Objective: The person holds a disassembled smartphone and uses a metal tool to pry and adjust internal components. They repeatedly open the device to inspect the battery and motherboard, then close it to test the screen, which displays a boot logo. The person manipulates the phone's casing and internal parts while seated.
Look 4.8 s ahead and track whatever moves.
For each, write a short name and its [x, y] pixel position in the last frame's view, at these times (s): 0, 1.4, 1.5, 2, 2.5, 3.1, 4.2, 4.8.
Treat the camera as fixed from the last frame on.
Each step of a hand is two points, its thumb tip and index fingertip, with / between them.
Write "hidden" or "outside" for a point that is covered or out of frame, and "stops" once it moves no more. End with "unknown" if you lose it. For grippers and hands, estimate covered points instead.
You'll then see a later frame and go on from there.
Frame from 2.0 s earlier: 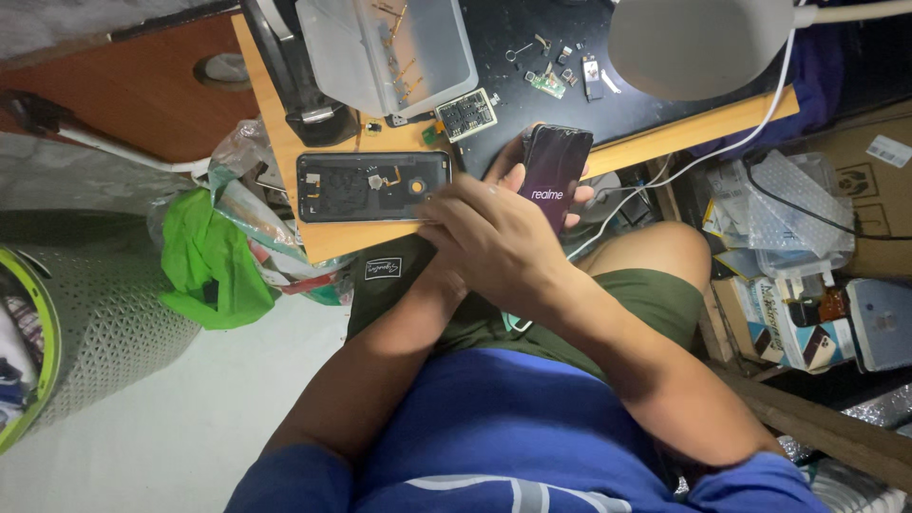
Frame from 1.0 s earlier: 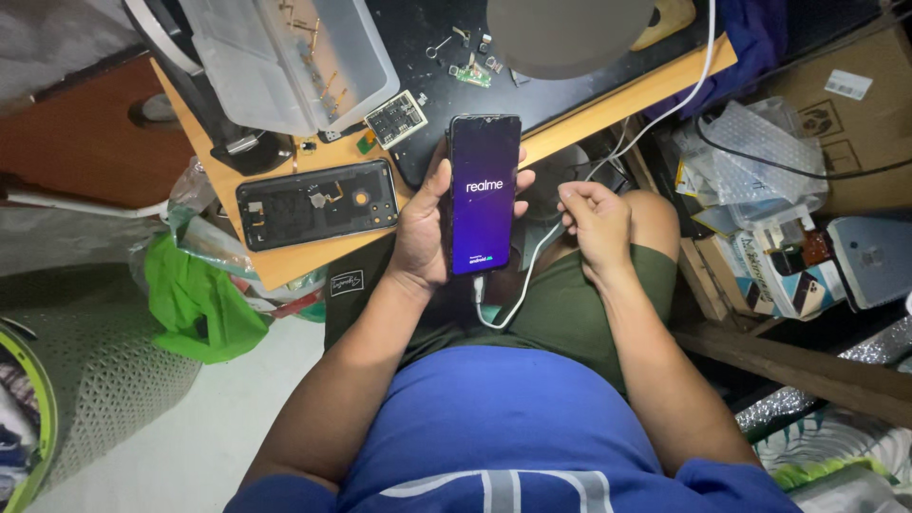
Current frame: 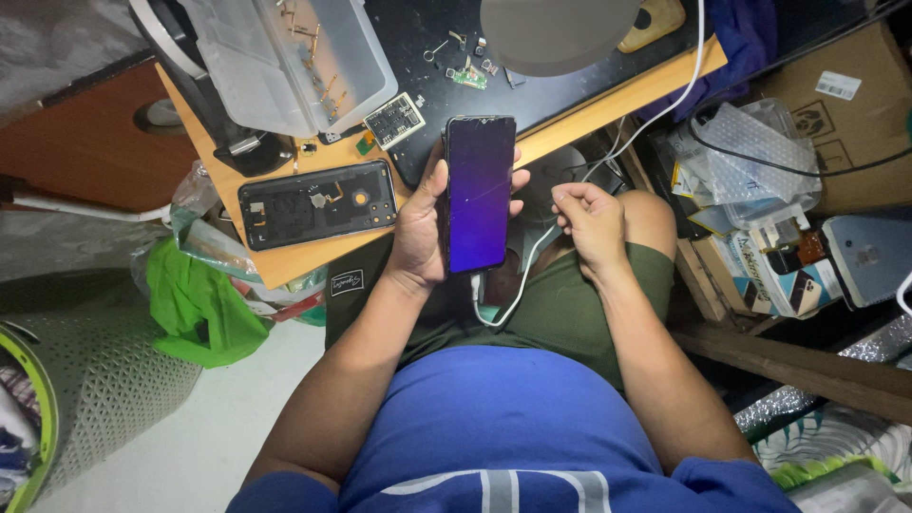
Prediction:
realme smartphone with exposed battery: [479, 194] [480, 193] [482, 193] [481, 194] [482, 194] [482, 194] [523, 188] [538, 216]
left hand: [439, 160]/[483, 129] [440, 161]/[480, 126] [441, 161]/[480, 126] [441, 161]/[477, 127] [441, 162]/[477, 129] [448, 162]/[472, 122] [464, 168]/[462, 125] [474, 175]/[477, 118]
right hand: [557, 194]/[554, 191] [556, 196]/[552, 192] [555, 196]/[552, 193] [555, 197]/[551, 194] [554, 197]/[550, 194] [548, 204]/[544, 188] [577, 196]/[496, 184] [579, 212]/[520, 222]

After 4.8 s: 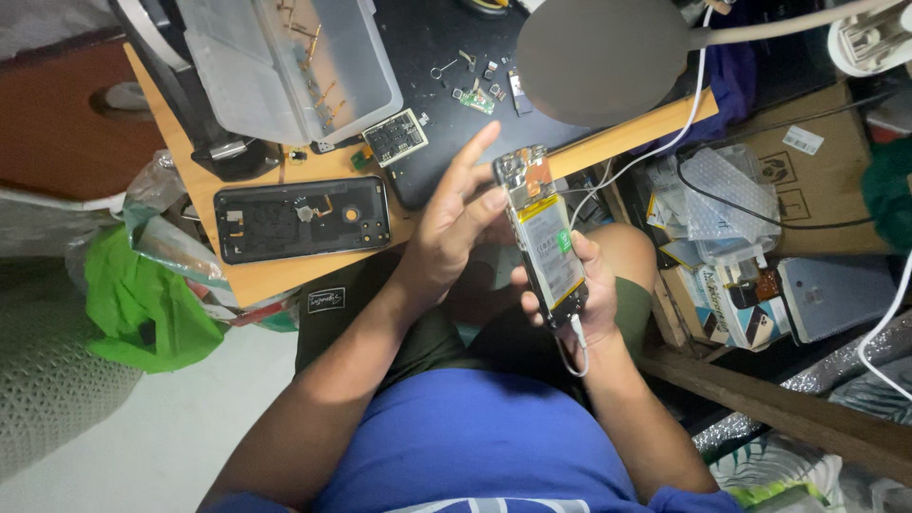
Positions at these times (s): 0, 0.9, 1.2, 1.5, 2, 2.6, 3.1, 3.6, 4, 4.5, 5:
left hand: [497, 195]/[501, 134] [530, 174]/[530, 148] [537, 172]/[534, 149] [539, 171]/[535, 148] [541, 172]/[535, 148] [557, 175]/[541, 144] [552, 184]/[532, 150] stops
right hand: [582, 234]/[524, 239] [555, 240]/[522, 249] [554, 241]/[522, 251] [552, 251]/[524, 253] [552, 253]/[523, 254] [550, 241]/[514, 242] [540, 240]/[505, 240] stops

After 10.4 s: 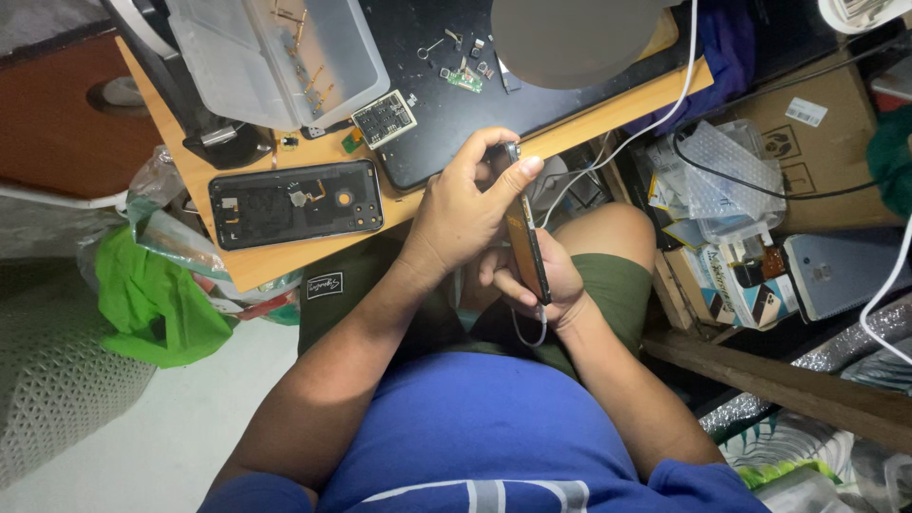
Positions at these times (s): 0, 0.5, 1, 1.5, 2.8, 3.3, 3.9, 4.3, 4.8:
realme smartphone with exposed battery: [526, 224] [522, 228] [520, 204] [499, 193] [439, 108] [438, 90] [448, 79] [459, 92] [469, 102]
left hand: [532, 163]/[513, 138] [519, 166]/[512, 137] [471, 163]/[469, 121] [510, 195]/[470, 131] [382, 67]/[466, 51] [379, 42]/[466, 35] [391, 32]/[483, 39] [406, 39]/[487, 48] [420, 54]/[493, 56]
right hand: [521, 223]/[483, 231] [533, 220]/[491, 226] [545, 229]/[524, 212] [501, 238]/[514, 191] [556, 199]/[550, 195] [541, 198]/[534, 196] [547, 206]/[542, 200] [554, 237]/[548, 233] [518, 267]/[513, 269]

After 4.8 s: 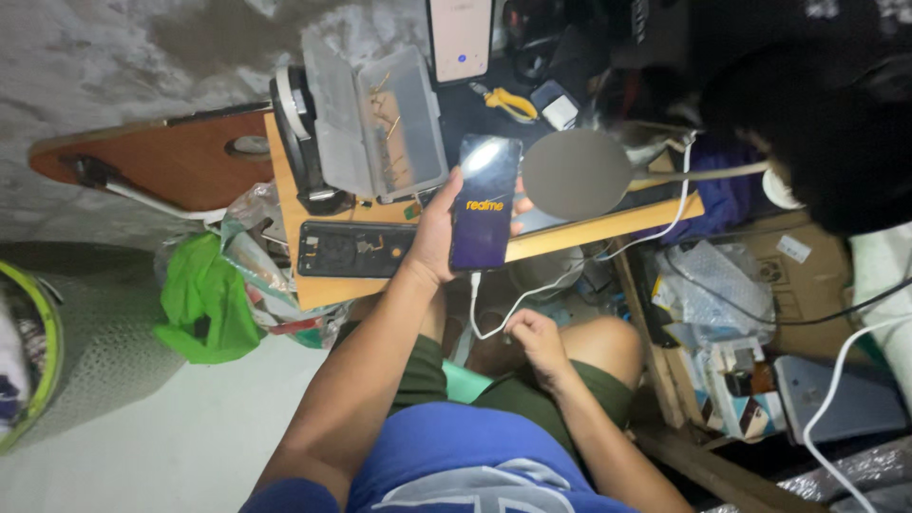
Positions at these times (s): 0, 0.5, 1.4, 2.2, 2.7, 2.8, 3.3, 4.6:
realme smartphone with exposed battery: [484, 202] [475, 194] [475, 194] [473, 192] [471, 192] [471, 192] [471, 192] [448, 220]
left hand: [454, 168]/[508, 172] [441, 158]/[502, 161] [442, 156]/[501, 165] [441, 153]/[500, 165] [439, 154]/[499, 169] [439, 153]/[499, 170] [437, 155]/[499, 166] [414, 186]/[470, 181]
right hand: [513, 326]/[509, 328] [602, 340]/[613, 318] stops

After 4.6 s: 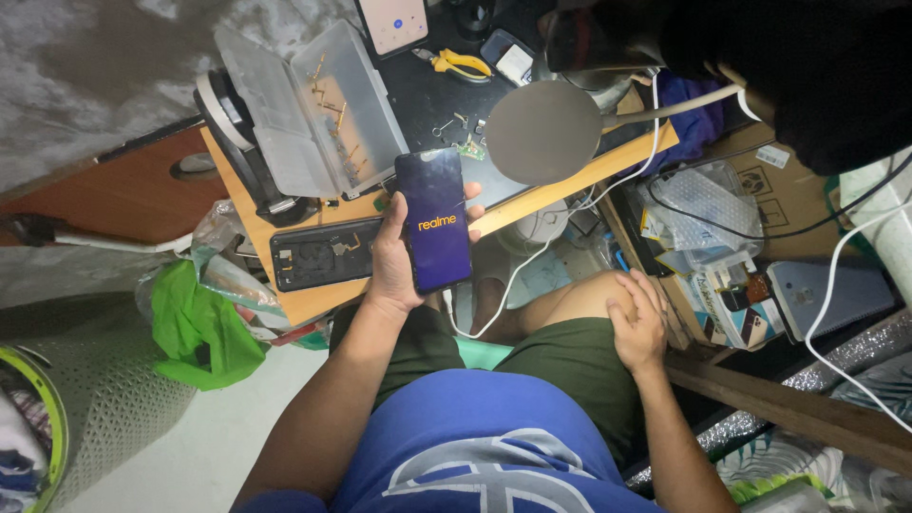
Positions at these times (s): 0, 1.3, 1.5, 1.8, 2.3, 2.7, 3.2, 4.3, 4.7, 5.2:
realme smartphone with exposed battery: [435, 219] [434, 210] [433, 209] [434, 208] [438, 212] [450, 233] [456, 236] [461, 240] stops
left hand: [392, 193]/[451, 173] [388, 182]/[446, 162] [386, 182]/[445, 160] [387, 180]/[447, 159] [389, 182]/[453, 165] [406, 200]/[473, 191] [419, 205]/[481, 198] [431, 207]/[485, 201] [439, 211]/[467, 203] [443, 218]/[474, 209]
right hand: [612, 301]/[620, 278] [611, 300]/[619, 276] [611, 299]/[619, 276] [610, 297]/[618, 274] [610, 299]/[618, 275] [610, 299]/[617, 275] [609, 299]/[618, 274] [594, 284]/[601, 263] [401, 221]/[411, 199] [409, 185]/[410, 163]

